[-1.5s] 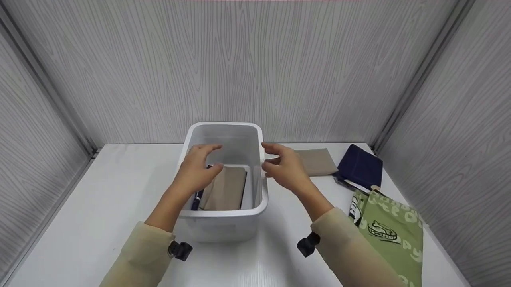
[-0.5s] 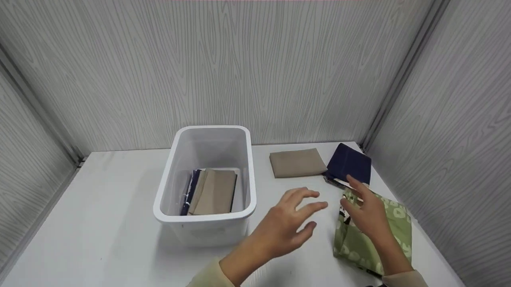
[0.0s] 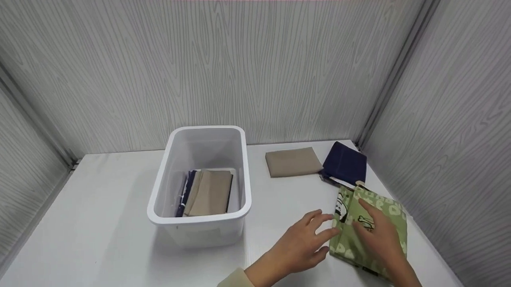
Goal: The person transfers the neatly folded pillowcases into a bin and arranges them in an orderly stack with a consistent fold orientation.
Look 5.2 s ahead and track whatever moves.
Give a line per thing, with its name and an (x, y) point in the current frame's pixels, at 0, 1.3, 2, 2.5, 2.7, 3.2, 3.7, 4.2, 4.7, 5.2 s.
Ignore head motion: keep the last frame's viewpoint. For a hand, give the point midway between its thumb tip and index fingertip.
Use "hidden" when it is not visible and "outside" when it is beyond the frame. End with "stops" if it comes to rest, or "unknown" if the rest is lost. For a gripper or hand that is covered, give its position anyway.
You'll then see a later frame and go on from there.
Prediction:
green printed folded pillowcase: (370, 228) (368, 230) (350, 229) (331, 223) (324, 220) (312, 216) stops
left hand: (330, 234) (354, 268) (337, 269) (320, 265) (314, 262) (303, 258) (300, 257) (285, 220) (274, 209) (275, 202)
right hand: (352, 205) (364, 235) (345, 235) (327, 230) (321, 228) (311, 223) (306, 221) (294, 213) (282, 213) (316, 202)

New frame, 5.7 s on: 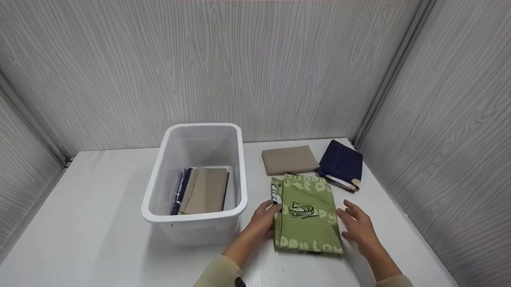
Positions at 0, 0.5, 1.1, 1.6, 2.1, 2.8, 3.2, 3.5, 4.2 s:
left hand: (273, 199) (274, 198) (273, 192) (273, 189) (280, 193) (283, 204) stops
right hand: (337, 201) (341, 203) (339, 202) (335, 199) (327, 201) (326, 209) stops

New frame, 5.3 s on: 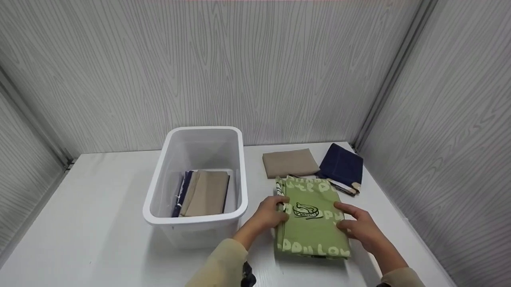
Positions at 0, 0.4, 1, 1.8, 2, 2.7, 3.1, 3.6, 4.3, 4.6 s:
green printed folded pillowcase: (311, 215) (311, 215) (313, 210) (316, 207) (315, 206) (316, 202) (318, 201) (318, 198) (316, 193) (314, 191)
left hand: (285, 204) (285, 204) (286, 200) (287, 195) (288, 194) (288, 190) (289, 188) (289, 185) (286, 180) (285, 178)
right hand: (332, 210) (332, 209) (335, 205) (337, 201) (337, 200) (339, 196) (341, 195) (341, 191) (339, 187) (337, 185)

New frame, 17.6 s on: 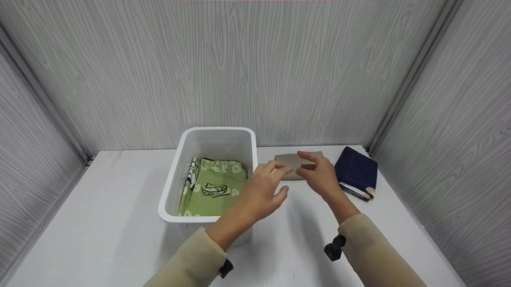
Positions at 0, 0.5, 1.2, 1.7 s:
left hand: (286, 174) (304, 186) (297, 184) (299, 184)
right hand: (294, 157) (314, 162) (312, 175) (304, 174)

